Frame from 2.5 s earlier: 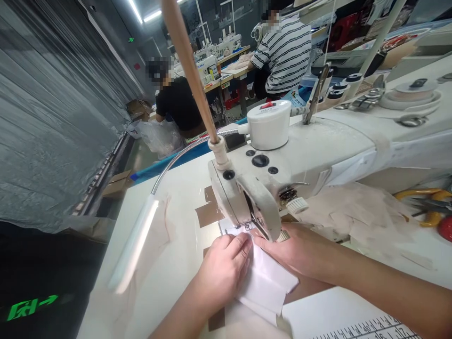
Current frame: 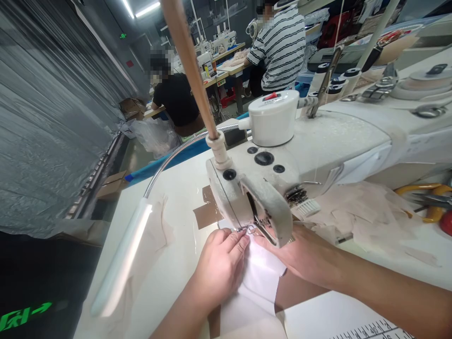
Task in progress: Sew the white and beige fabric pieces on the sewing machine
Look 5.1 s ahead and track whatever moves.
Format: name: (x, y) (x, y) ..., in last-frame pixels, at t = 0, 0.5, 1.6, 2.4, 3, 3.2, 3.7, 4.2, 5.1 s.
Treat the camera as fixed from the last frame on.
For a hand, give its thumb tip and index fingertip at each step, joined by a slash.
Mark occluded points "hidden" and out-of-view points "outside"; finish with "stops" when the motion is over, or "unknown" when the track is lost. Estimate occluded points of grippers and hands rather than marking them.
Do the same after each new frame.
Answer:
white and beige fabric piece: (257, 282) (252, 284) (249, 263) (246, 256) (244, 249) (245, 251) (243, 250) (242, 253) (253, 265)
left hand: (243, 252)/(254, 244) (239, 247)/(249, 245) (241, 297)/(258, 289) (258, 274)/(262, 270) (263, 274)/(260, 281) (256, 272)/(260, 280) (261, 275)/(259, 283) (255, 279)/(257, 287) (247, 258)/(254, 249)
right hand: (273, 243)/(253, 238) (267, 239)/(252, 238) (268, 238)/(272, 247) (269, 246)/(262, 250) (271, 246)/(260, 248) (270, 245)/(260, 248) (268, 246)/(259, 249) (278, 258)/(273, 263) (271, 248)/(256, 250)

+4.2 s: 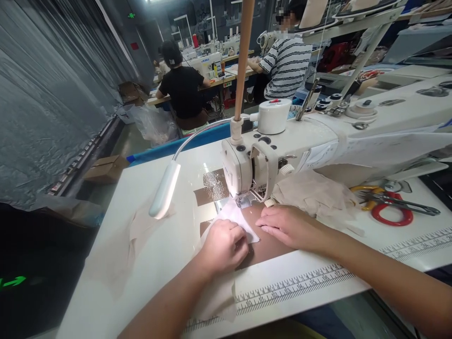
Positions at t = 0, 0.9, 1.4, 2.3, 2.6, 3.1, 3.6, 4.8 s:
white and beige fabric piece: (234, 222) (242, 231) stops
left hand: (243, 241)/(243, 246) (239, 225)/(245, 220) (239, 224)/(239, 229) (236, 219)/(240, 223) (235, 219)/(240, 222) (238, 218)/(242, 222) (236, 220)/(242, 222) (241, 226)/(243, 217)
right hand: (262, 225)/(258, 231) (258, 218)/(245, 221) (255, 216)/(245, 218) (253, 213)/(247, 218) (253, 214)/(247, 219) (251, 212)/(248, 218) (252, 213)/(247, 220) (256, 215)/(247, 218)

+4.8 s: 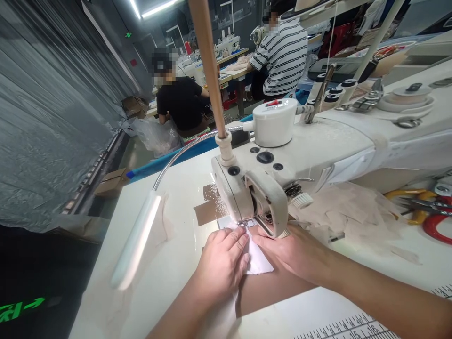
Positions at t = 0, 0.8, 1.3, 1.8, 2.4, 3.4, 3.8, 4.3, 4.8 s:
white and beige fabric piece: (254, 258) (252, 248) (251, 245) (251, 240) (250, 247) (250, 246) (246, 238) stops
left hand: (248, 253)/(250, 240) (247, 259)/(259, 250) (255, 265)/(266, 253) (255, 265)/(269, 259) (255, 267)/(269, 255) (257, 268)/(271, 257) (255, 265)/(267, 254) (252, 262)/(261, 250) (250, 257)/(260, 251)
right hand: (266, 239)/(255, 242) (279, 251)/(264, 255) (287, 255)/(277, 265) unknown

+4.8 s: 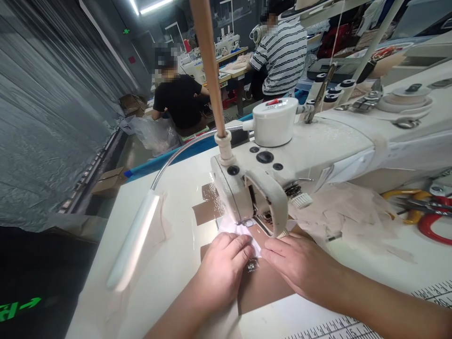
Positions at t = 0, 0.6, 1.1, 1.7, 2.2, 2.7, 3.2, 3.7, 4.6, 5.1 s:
left hand: (249, 256)/(259, 250) (247, 259)/(254, 260) (252, 260)/(260, 250) (249, 259)/(258, 255) (248, 259)/(255, 259) (247, 258)/(261, 245) (244, 259)/(257, 257) (248, 259)/(257, 255) (251, 259)/(259, 252) (248, 259)/(256, 247)
right hand: (280, 257)/(268, 265) (281, 256)/(266, 263) (280, 262)/(261, 259) (280, 259)/(270, 266) (275, 254)/(267, 259) (282, 261)/(265, 263) (284, 257)/(273, 268) (283, 258)/(261, 259) (279, 255)/(263, 259) (274, 247)/(256, 248)

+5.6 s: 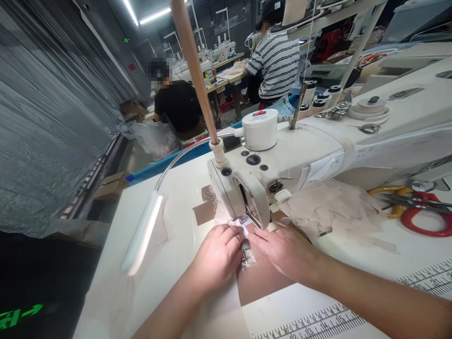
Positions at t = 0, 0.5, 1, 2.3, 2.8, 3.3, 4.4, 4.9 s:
white and beige fabric piece: (234, 252) (228, 270) (224, 272) (218, 268) (216, 270) (237, 275) (241, 267) (240, 270)
left hand: (240, 247)/(248, 238) (239, 244)/(245, 241) (236, 241)/(245, 237) (230, 232)/(241, 223) (228, 236)/(227, 219) (246, 291)/(240, 278) (244, 244)/(240, 236) (243, 247)/(245, 239)
right hand: (268, 241)/(250, 238) (267, 239)/(248, 234) (266, 237)/(248, 231) (261, 232)/(247, 231) (259, 233)/(245, 232) (260, 259)/(246, 258) (262, 239)/(247, 237) (258, 245)/(254, 253)

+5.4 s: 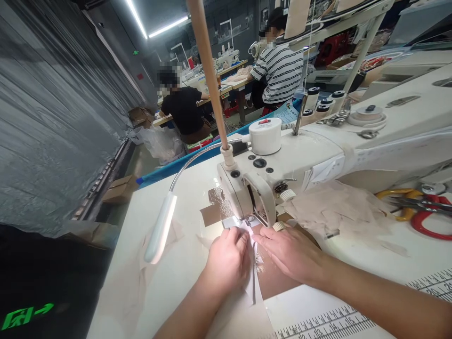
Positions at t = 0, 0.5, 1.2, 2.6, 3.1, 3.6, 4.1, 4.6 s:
white and beige fabric piece: (247, 273) (243, 280) (249, 292) (207, 315) (215, 293) (209, 308) (217, 315) (234, 321)
left hand: (246, 247)/(251, 237) (240, 242)/(246, 232) (244, 256)/(241, 250) outside outside/(235, 324) outside (210, 297)/(204, 260) (256, 298)/(261, 291)
right hand: (270, 244)/(255, 242) (270, 242)/(252, 237) (265, 240)/(253, 239) (255, 296)/(238, 286) (239, 273)/(227, 247) (264, 317)/(241, 294) (235, 249)/(232, 252) (251, 250)/(246, 260)

